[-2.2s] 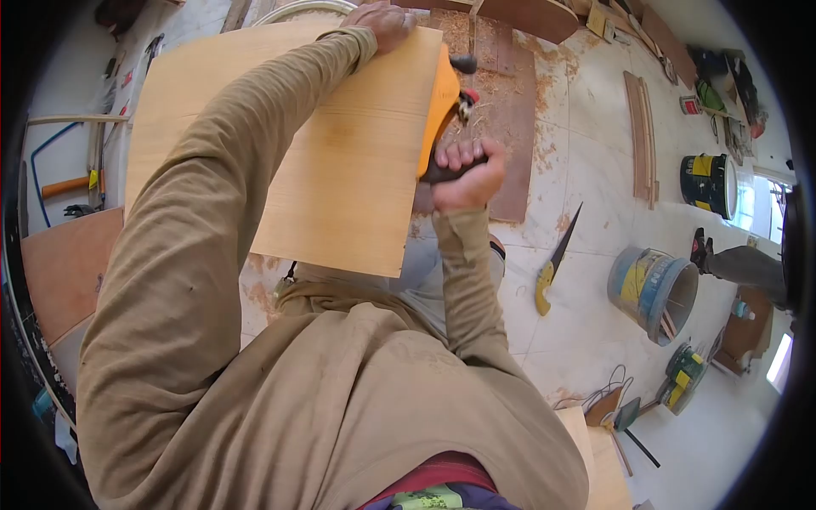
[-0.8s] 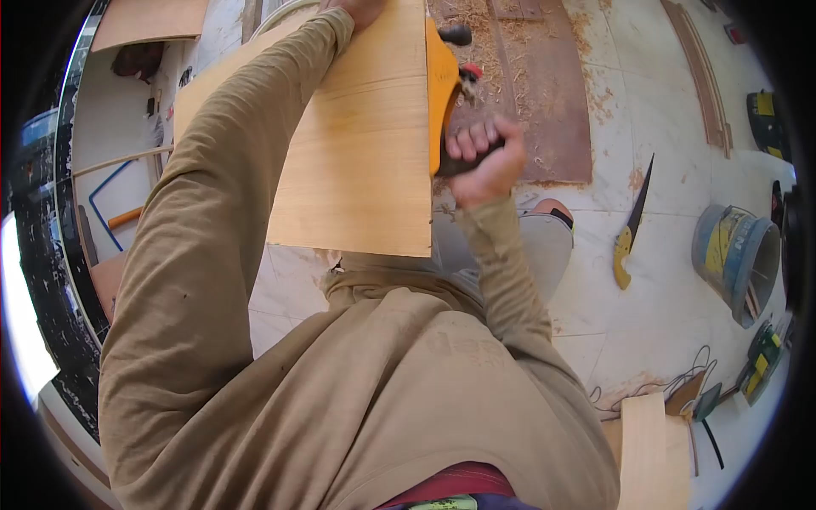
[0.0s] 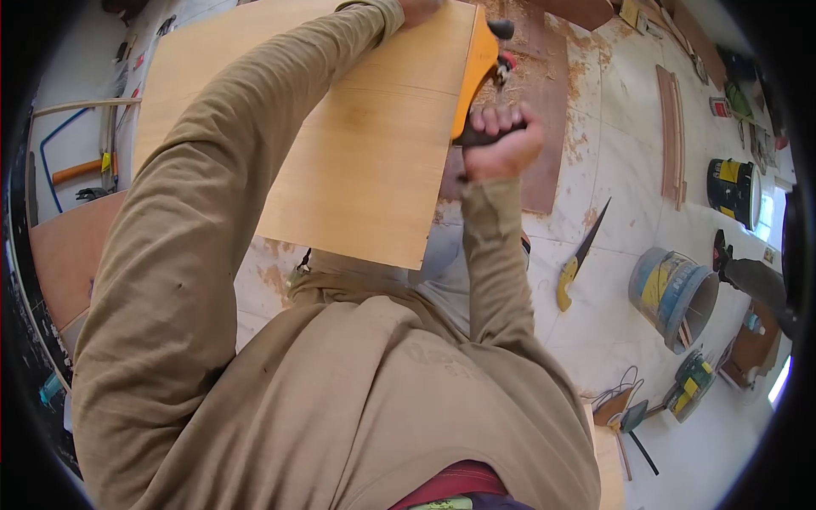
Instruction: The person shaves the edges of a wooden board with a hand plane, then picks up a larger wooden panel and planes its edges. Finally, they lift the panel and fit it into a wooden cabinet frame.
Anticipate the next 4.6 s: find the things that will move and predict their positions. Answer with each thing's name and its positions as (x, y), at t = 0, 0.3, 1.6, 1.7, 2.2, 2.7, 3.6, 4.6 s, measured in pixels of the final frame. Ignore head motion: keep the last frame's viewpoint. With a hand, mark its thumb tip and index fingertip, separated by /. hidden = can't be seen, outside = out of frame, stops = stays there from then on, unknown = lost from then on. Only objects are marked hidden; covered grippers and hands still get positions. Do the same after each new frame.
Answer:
orange hand plane: (479, 74) (457, 199) (476, 93) (477, 86) (499, 48) (452, 261) (519, 318) (505, 266)
large plywood panel: (319, 127) (322, 129) (316, 121) (316, 120) (299, 108) (299, 100) outside (308, 60)
right hand: (522, 112)/(517, 132) (507, 228)/(499, 250) unknown

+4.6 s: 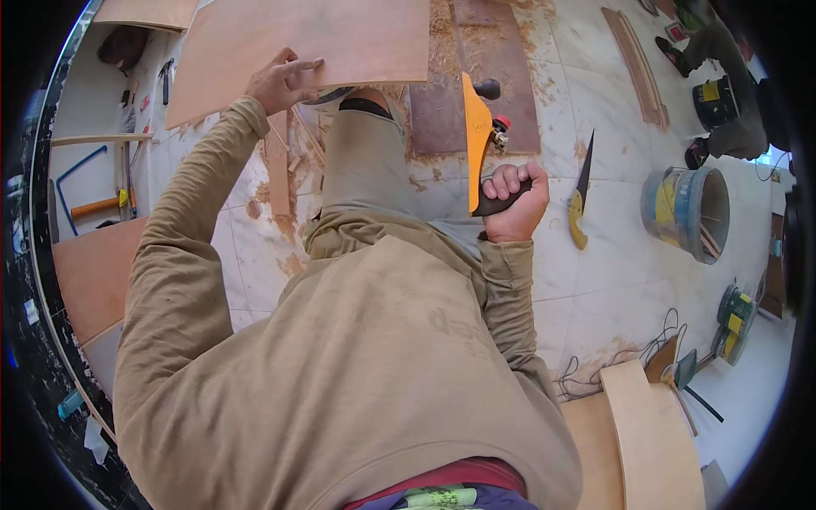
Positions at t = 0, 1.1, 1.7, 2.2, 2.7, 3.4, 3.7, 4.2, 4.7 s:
orange hand plane: (481, 138) hidden (441, 123) (439, 95) (440, 110) (440, 113) (439, 2) outside (528, 130)
large plywood panel: (300, 36) hidden (315, 53) (318, 42) (314, 39) (317, 40) (311, 37) (314, 21) (261, 40)

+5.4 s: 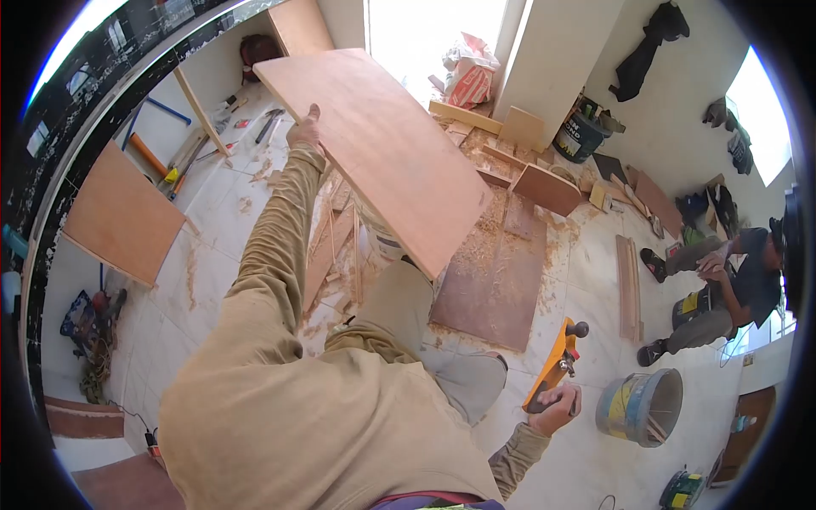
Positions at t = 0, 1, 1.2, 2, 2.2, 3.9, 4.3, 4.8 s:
orange hand plane: (556, 365) (568, 390) (563, 383) (519, 330) (505, 320) (491, 241) (474, 280) (475, 262)
large plywood panel: (383, 147) (418, 110) (415, 103) (411, 187) (412, 188) (399, 200) (397, 206) (393, 222)
left hand: (313, 102)/(311, 109) (425, 0)/outside (412, 23)/(412, 16) (391, 233)/(408, 217) (398, 226)/(410, 206) (460, 198)/(456, 173) (434, 251)/(460, 210) (437, 251)/(457, 214)
right hand: (571, 384)/(563, 395) (571, 412)/(561, 422) (569, 408)/(558, 420) (539, 356)/(533, 364) (531, 347)/(522, 356) (512, 263)/(508, 270) (499, 305)/(493, 313) (499, 290)/(494, 298)

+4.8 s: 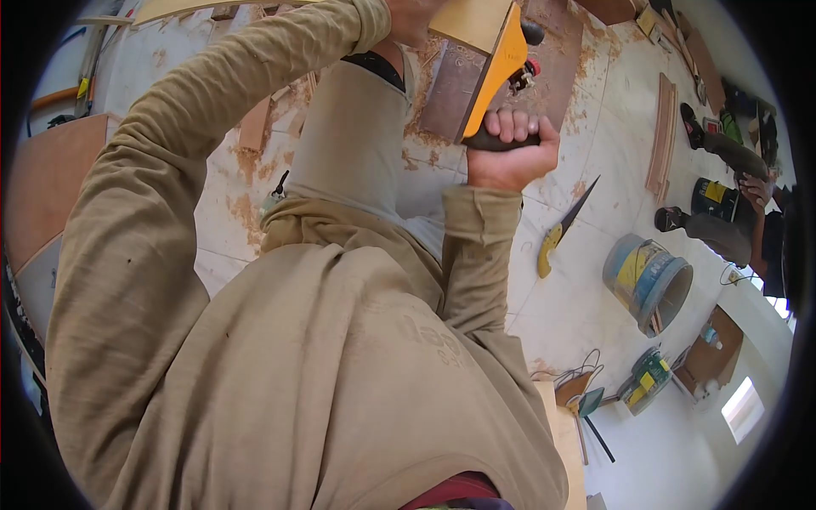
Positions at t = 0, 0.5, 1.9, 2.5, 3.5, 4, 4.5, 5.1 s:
orange hand plane: (502, 69) (491, 108) (501, 75) (497, 80) (496, 72) (488, 90) (503, 49) (492, 81)
large plywood panel: (338, 4) outside outside outside outside outside outside outside
left hand: (428, 42)/outside (427, 34)/outside (427, 24)/outside (429, 24)/outside (420, 16)/outside (420, 16)/outside (425, 16)/outside outside
right hand: (543, 126)/(534, 139) (535, 161)/(523, 175) (532, 136)/(521, 148) (534, 124)/(526, 138) (534, 121)/(522, 130) (528, 130)/(515, 141) (538, 91)/(528, 102) (531, 125)/(521, 137)

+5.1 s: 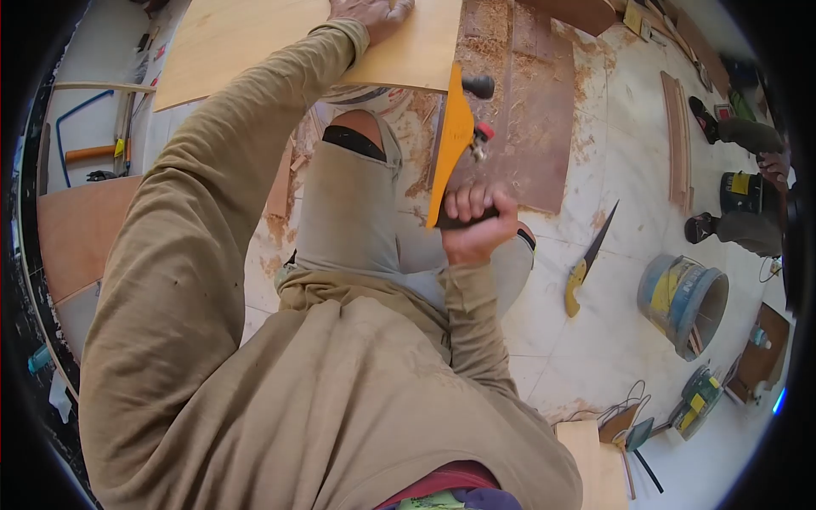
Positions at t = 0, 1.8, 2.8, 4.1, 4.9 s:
orange hand plane: (456, 138) (461, 79) (455, 149) (517, 318) (524, 375)
large plywood panel: (312, 36) (316, 61) (319, 18) (297, 17) hidden
left hand: (408, 4)/outside (404, 3)/outside (406, 5)/outside (275, 96)/(300, 45) unknown
right hand: (502, 173)/(496, 187) (510, 124)/(503, 139) (502, 189)/(492, 202) (483, 318)/(487, 319) (577, 383)/(572, 373)

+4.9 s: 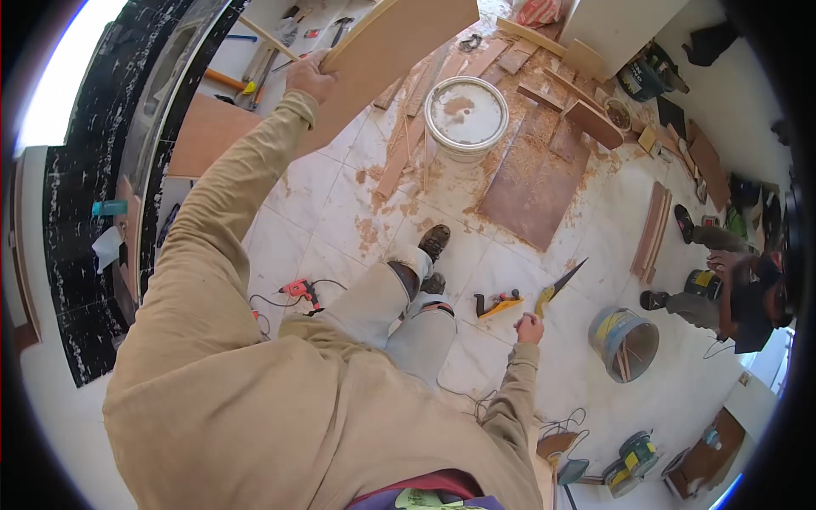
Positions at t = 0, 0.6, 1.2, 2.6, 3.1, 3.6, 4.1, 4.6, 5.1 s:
large plywood panel: (370, 64) (200, 238) (149, 112) (216, 46) (245, 70) (246, 82) (241, 77) stops
small thin wooden strip: hidden hidden (287, 73) (287, 73) (287, 73) (287, 73) (304, 71) stops
left hand: (338, 73)/(333, 53) (195, 254)/(188, 231) (164, 149)/(154, 145) (230, 82)/(215, 85) (230, 80)/(221, 81) (230, 91)/(223, 92) (225, 90)/(216, 95) stops
right hand: (525, 317)/(523, 313) (341, 165)/(332, 107) (143, 71)/(138, 63) (214, 22)/(209, 20) (227, 52)/(221, 48) (248, 73)/(247, 74) (309, 74)/(311, 71) stops

